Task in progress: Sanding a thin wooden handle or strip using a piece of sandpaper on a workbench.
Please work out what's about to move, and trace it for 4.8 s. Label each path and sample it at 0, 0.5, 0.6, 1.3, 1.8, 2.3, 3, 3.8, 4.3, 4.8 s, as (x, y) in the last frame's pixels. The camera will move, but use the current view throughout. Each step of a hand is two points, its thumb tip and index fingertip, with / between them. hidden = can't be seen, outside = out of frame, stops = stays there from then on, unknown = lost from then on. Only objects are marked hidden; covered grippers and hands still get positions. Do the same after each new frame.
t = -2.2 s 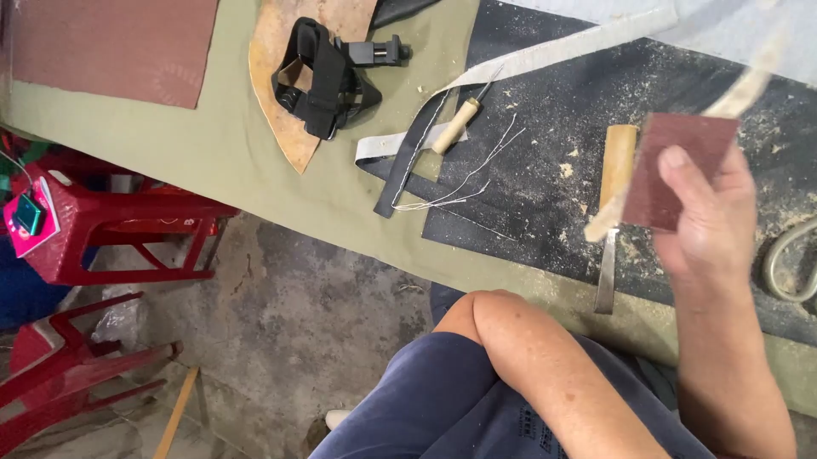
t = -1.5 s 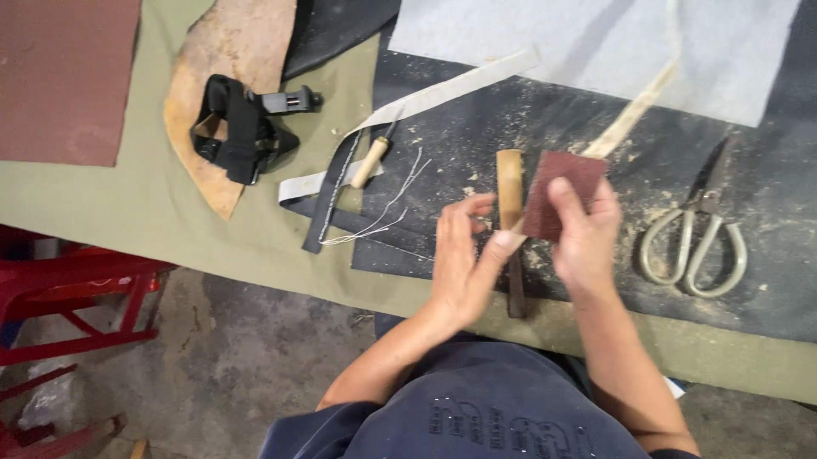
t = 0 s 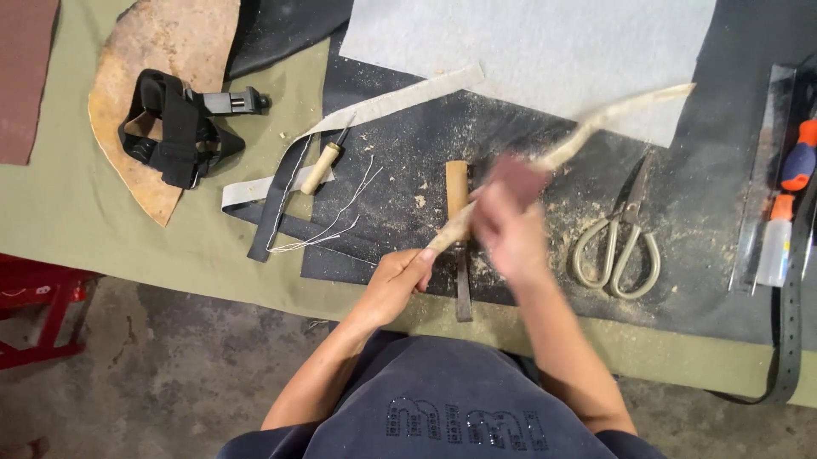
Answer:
reddish-brown sandpaper piece: (513, 189) (493, 203) (553, 170) (537, 181) (522, 197) (561, 171) (470, 221) (538, 170) (549, 163) (539, 166)
long thin pale strip: (546, 164) (539, 159) (551, 170) (548, 170) (530, 154) (549, 154) (530, 155) (518, 150) (528, 150) (518, 151)
left hand: (428, 251)/(422, 289) (425, 253)/(418, 292) (420, 257)/(412, 295) (407, 260)/(399, 298) (397, 257)/(388, 295) (405, 260)/(396, 300) (417, 258)/(407, 297) (414, 256)/(405, 293) (411, 259)/(403, 297) (408, 260)/(398, 296)
right hand: (483, 191)/(487, 191) (477, 194)/(483, 199) (522, 167)/(524, 171) (504, 179)/(508, 183) (498, 189)/(502, 194) (540, 166)/(539, 173) (449, 219)/(460, 210) (516, 158)/(525, 164) (527, 153)/(537, 155) (517, 158)/(525, 163)

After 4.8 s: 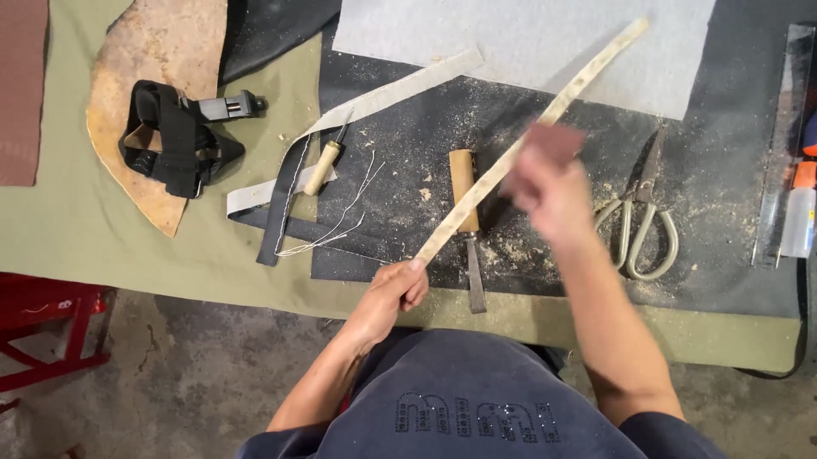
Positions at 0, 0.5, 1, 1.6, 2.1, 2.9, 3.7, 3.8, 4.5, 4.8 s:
reddish-brown sandpaper piece: (546, 157) (472, 229) (530, 166) (505, 184) (475, 222) (578, 144) (526, 180) (565, 168) (549, 158) (529, 171)
long thin pale strip: (523, 143) (526, 132) (514, 134) (517, 137) (520, 142) (540, 170) (498, 202) (529, 183) (507, 186) (486, 204)
left hand: (417, 260)/(409, 297) (428, 244)/(424, 283) (415, 258)/(413, 297) (416, 260)/(415, 300) (423, 258)/(423, 298) (400, 274)/(401, 314) (402, 257)/(402, 292) (393, 265)/(392, 301) (376, 287)/(374, 323) (429, 264)/(418, 245)
right hand: (523, 150)/(532, 154) (449, 224)/(465, 218) (508, 167)/(511, 171) (480, 181)/(482, 191) (459, 208)/(467, 200) (548, 135)/(552, 142) (530, 177)/(498, 171) (558, 157)/(534, 152) (520, 164)/(523, 162) (512, 164)/(517, 162)

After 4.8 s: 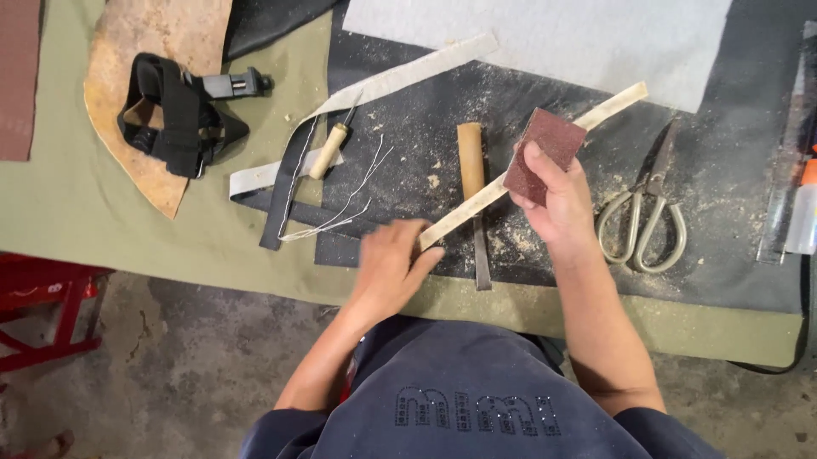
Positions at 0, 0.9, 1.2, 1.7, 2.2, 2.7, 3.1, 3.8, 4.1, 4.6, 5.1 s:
reddish-brown sandpaper piece: (544, 156) (468, 218) (566, 136) (480, 207) (469, 220) (462, 227) (492, 198) (482, 199) (567, 149) (543, 184) (466, 223)
long thin pale strip: (498, 189) (456, 201) (467, 203) (466, 205) (464, 210) (477, 209) (480, 191) (472, 206) (450, 216) (431, 207) (458, 203)
left hand: (437, 250)/(426, 230) (435, 240)/(437, 249) (415, 258)/(421, 267) (429, 245)/(438, 266) (433, 242)/(441, 265) (433, 243)/(440, 268) (426, 244)/(433, 269) (424, 234)/(432, 261) (403, 240)/(414, 267) (406, 222)/(416, 249) (426, 220)/(437, 246)
right hand: (526, 148)/(531, 147) (454, 209)/(462, 200) (547, 119)/(556, 124) (458, 202)/(467, 190) (454, 215)/(459, 199) (447, 218)/(456, 214) (466, 200)/(475, 194) (455, 200)/(461, 199) (529, 148)/(542, 148) (523, 191)/(545, 160) (445, 221)/(454, 215)

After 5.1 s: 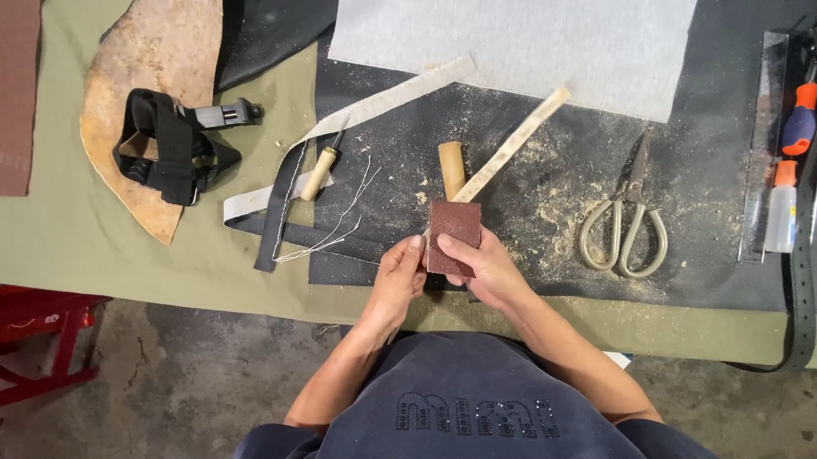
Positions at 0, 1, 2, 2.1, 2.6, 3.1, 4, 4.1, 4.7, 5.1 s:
reddish-brown sandpaper piece: (454, 237) (608, 138) (555, 161) (533, 176) (585, 155) (476, 232) (484, 213) (502, 193) (473, 244) (491, 198)
long thin pale strip: (446, 218) (411, 252) (437, 261) (433, 246) (426, 253) (437, 243) (434, 261) (434, 261) (426, 242) (426, 260)
left hand: (416, 236)/(428, 261) (381, 273)/(390, 298) (431, 266)/(440, 276) (435, 254)/(444, 263) (423, 264)/(434, 272) (430, 254)/(443, 253) (424, 262)/(434, 277) (423, 264)/(434, 278) (413, 253)/(428, 265) (415, 268)/(426, 281)
right hand: (433, 236)/(443, 230) (596, 131)/(592, 140) (539, 152)/(536, 148) (516, 171)/(514, 174) (554, 153)/(559, 153) (463, 233)/(465, 217) (461, 215)/(463, 203) (480, 192)/(483, 180) (458, 250)/(467, 230) (477, 199)/(482, 186)

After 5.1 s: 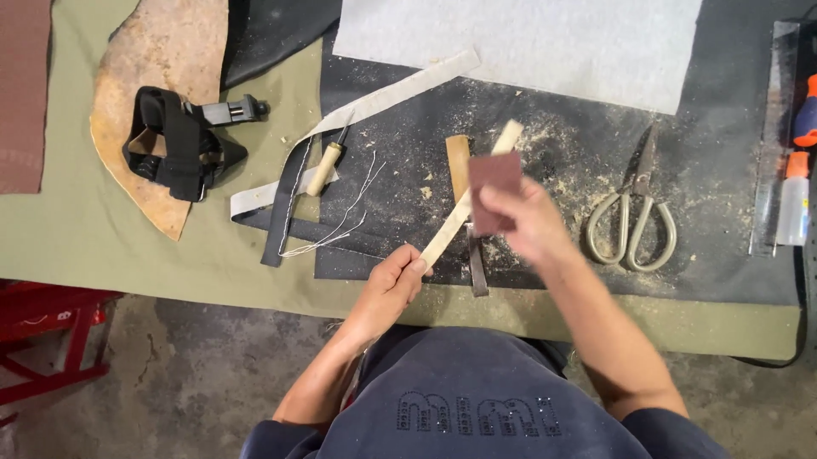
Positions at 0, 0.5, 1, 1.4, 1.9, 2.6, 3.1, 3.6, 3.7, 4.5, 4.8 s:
reddish-brown sandpaper piece: (495, 193) (482, 242) (587, 144) (498, 245) (523, 184) (484, 236) (604, 119) (480, 247) (491, 229) (526, 200) (577, 182)
long thin pale strip: (430, 255) (427, 239) (438, 270) (454, 240) (453, 258) (448, 234) (438, 279) (454, 260) (456, 257) (443, 266) (426, 254)
left hand: (419, 263)/(430, 276) (414, 252)/(428, 264) (424, 277)/(435, 291) (443, 249)/(452, 263) (441, 268)/(452, 283) (436, 246)/(447, 262) (423, 284)/(430, 300) (451, 260)/(455, 272) (447, 267)/(451, 279) (435, 272)/(441, 286) (419, 262)/(430, 274)
right hand: (481, 194)/(486, 181) (463, 248)/(470, 220) (573, 136)/(581, 138) (477, 255)/(492, 220) (514, 173)/(511, 171) (454, 239)/(467, 230) (583, 117)/(597, 116) (459, 249)/(464, 235) (467, 221)/(480, 214) (503, 196)/(514, 187) (554, 169)/(566, 167)

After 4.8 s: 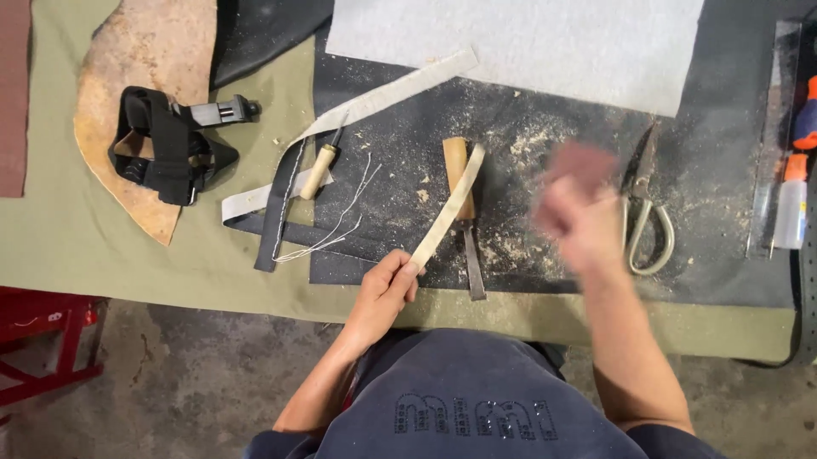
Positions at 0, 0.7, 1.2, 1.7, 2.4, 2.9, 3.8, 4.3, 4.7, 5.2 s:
reddish-brown sandpaper piece: (574, 185) (595, 180) (492, 259) (560, 195) (586, 147) (473, 242) (644, 152) (472, 269) (557, 236) (555, 200)
long thin pale strip: (420, 256) (425, 253) (458, 254) (424, 247) (423, 269) (433, 246) (398, 288) (438, 294) (399, 298) (419, 299)
left hand: (413, 265)/(424, 277) (408, 264)/(423, 277) (444, 256)/(454, 273) (415, 256)/(428, 270) (407, 274)/(421, 288) (421, 252)/(436, 264) (386, 299)/(395, 314) (424, 298)/(435, 311) (387, 306)/(403, 317) (403, 307)/(405, 324)
right hand: (551, 171)/(563, 168) (573, 176)/(582, 173) (460, 265)/(473, 238) (542, 191)/(558, 176) (574, 135)/(588, 128) (450, 242)/(469, 225) (608, 142)/(624, 137) (450, 270)/(461, 246) (527, 236)/(539, 237) (529, 195)/(556, 179)

